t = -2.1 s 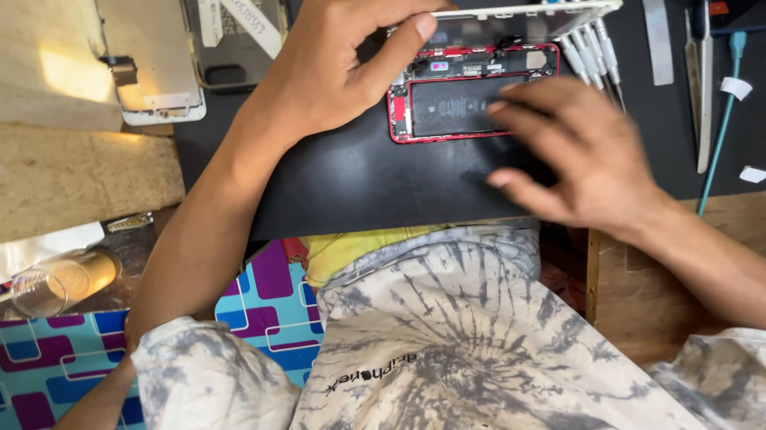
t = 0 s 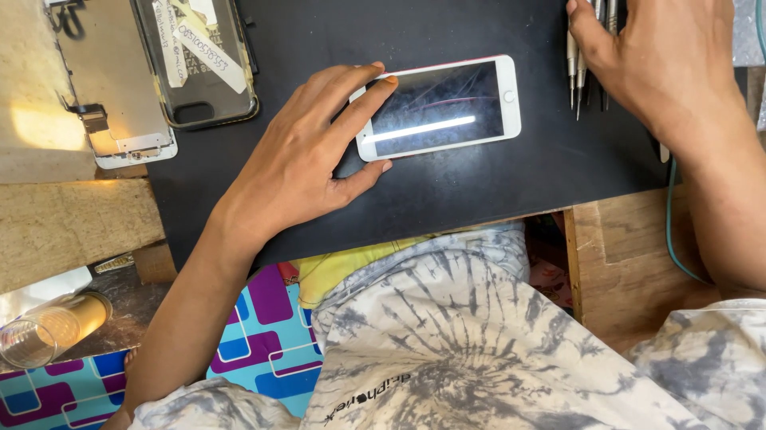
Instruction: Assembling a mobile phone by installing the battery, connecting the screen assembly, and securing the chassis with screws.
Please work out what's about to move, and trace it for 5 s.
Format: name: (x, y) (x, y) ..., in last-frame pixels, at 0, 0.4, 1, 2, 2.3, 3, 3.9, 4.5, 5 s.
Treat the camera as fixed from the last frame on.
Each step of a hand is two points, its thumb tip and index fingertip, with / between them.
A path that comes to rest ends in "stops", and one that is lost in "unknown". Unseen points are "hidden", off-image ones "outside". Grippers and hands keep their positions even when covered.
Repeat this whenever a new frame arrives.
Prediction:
red iPhone with white front: (437, 107) (435, 107) (436, 108) (435, 111) (435, 110) (435, 107) (432, 111) (430, 123) (419, 114)
left hand: (388, 155)/(393, 85) (387, 156)/(393, 85) (388, 156)/(392, 85) (390, 159)/(387, 79) (389, 162)/(380, 78) (405, 196)/(353, 121) (388, 155)/(354, 128) (366, 124)/(355, 109) (330, 117)/(338, 85)

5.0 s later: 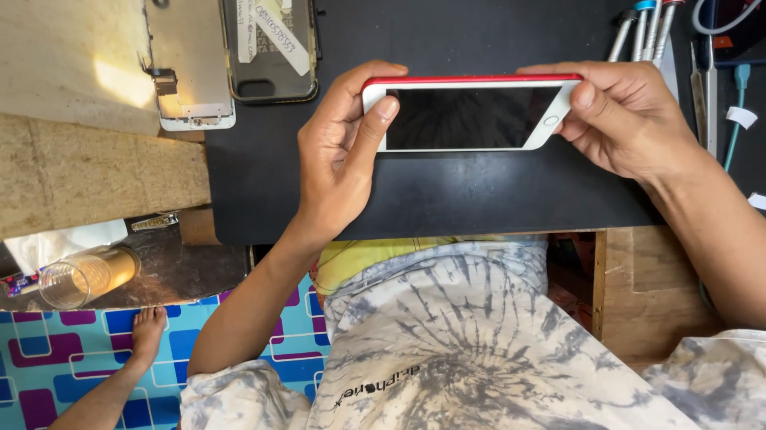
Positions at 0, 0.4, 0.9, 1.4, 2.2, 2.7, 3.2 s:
red iPhone with white front: (469, 113) (471, 118) (473, 165) (479, 161) (483, 139) (473, 138) (469, 126)
left hand: (389, 104)/(400, 75) (389, 105)/(401, 81) (447, 160)/(470, 147) (456, 150)/(471, 151) (478, 141)/(474, 95) (462, 95)/(468, 66) (463, 55)/(470, 34)
right hand: (572, 97)/(527, 76) (573, 102)/(539, 78) (557, 123)/(522, 115) (558, 119)/(525, 109) (556, 94)/(525, 95) (530, 74)/(517, 73) (503, 77)/(507, 99)

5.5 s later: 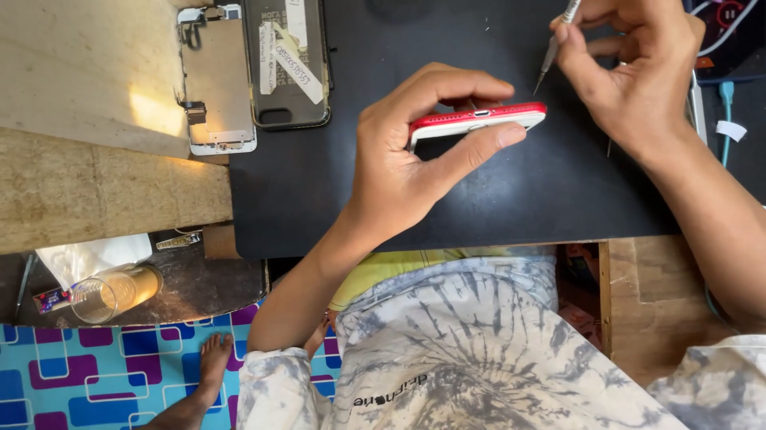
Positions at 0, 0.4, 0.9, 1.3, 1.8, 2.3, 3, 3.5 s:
red iPhone with white front: (476, 124) (489, 179) (485, 171) (482, 152) (472, 116) stops
silver screwdriver with black cap: (560, 33) (525, 24) (493, 16) (521, 18) (582, 23) (594, 37) stops
left hand: (520, 131)/(506, 105) (531, 192)/(517, 159) (525, 183)/(511, 151) (522, 164)/(509, 137) (518, 127)/(500, 105) stops

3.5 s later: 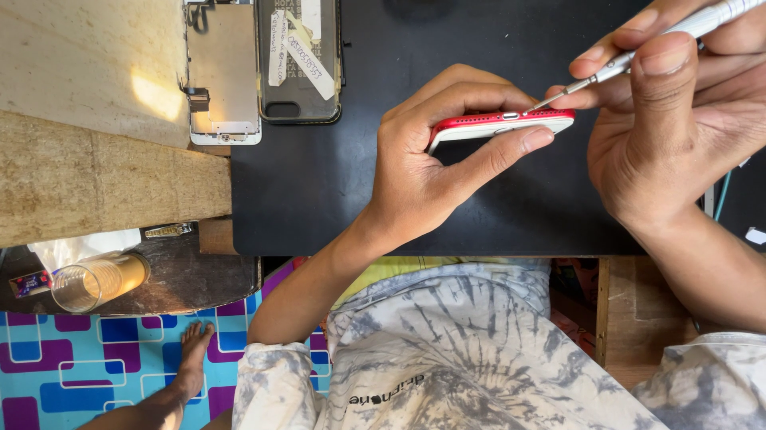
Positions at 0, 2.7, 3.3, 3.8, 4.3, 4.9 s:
red iPhone with white front: (500, 125) (502, 147) (514, 144) (512, 141) (499, 140) (500, 140)
silver screwdriver with black cap: (634, 56) hidden hidden (548, 4) (620, 55) (609, 59)
left hand: (547, 139)/(531, 118) (547, 150)/(538, 129) (517, 146)/(531, 128) (514, 144)/(530, 126) (519, 139)/(524, 118) (519, 138)/(519, 119)

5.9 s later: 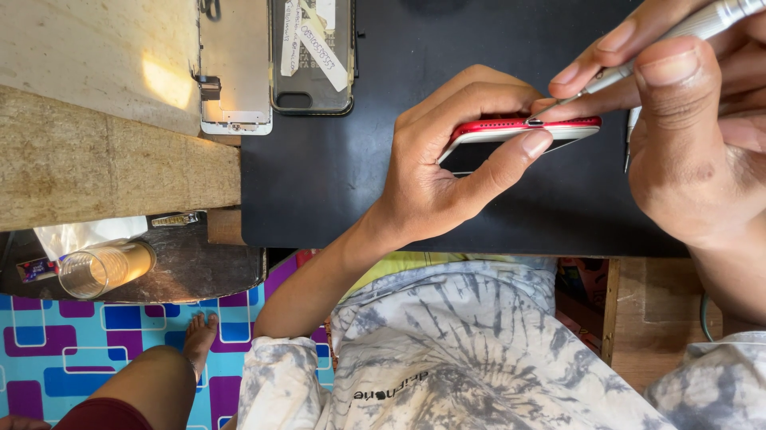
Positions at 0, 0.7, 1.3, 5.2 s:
red iPhone with white front: (517, 136) (515, 137) (515, 135) (509, 120)
silver screwdriver with black cap: (652, 51) (670, 57) (644, 62) (667, 95)
left hand: (539, 136)/(538, 115) (542, 135)/(527, 114) (539, 134)/(515, 111) (502, 105)/(502, 57)
right hand: (682, 41)/(619, 54) (689, 50)/(620, 56) (709, 41)/(636, 39) (637, 56)/(636, 24)

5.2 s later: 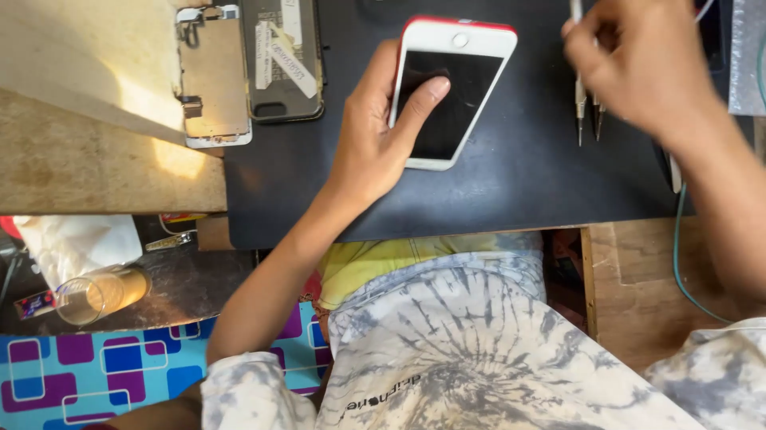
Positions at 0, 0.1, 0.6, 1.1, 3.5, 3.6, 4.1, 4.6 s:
red iPhone with white front: (448, 96) (451, 91) (440, 127) (445, 122) (436, 133) stops
silver screwdriver with black cap: (578, 60) (563, 53) (555, 50) stops
white tape roll: hidden hidden hidden hidden outside outside (398, 18) (412, 18)
left hand: (439, 82)/(436, 43) (452, 72)/(447, 21) (476, 115)/(483, 67) (461, 165)/(465, 74) (421, 153)/(396, 93) (420, 153)/(399, 95) (420, 152)/(400, 105) (427, 158)/(408, 103)
right hand: (568, 40)/(562, 13) (559, 59)/(554, 29) (553, 67)/(554, 48) (497, 166)/(502, 63) (452, 8)/outside (449, 37)/(449, 16) (428, 63)/(419, 55) (567, 58)/(567, 34)

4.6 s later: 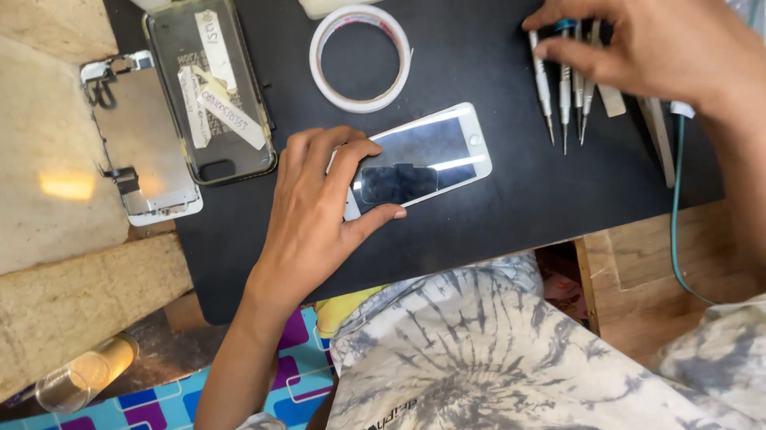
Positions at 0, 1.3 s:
silver screwdriver with black cap: (541, 81) (487, 127)
left hand: (407, 205)/(375, 152) (264, 162)/(253, 160)
right hand: (547, 60)/(544, 30) (480, 104)/(493, 84)

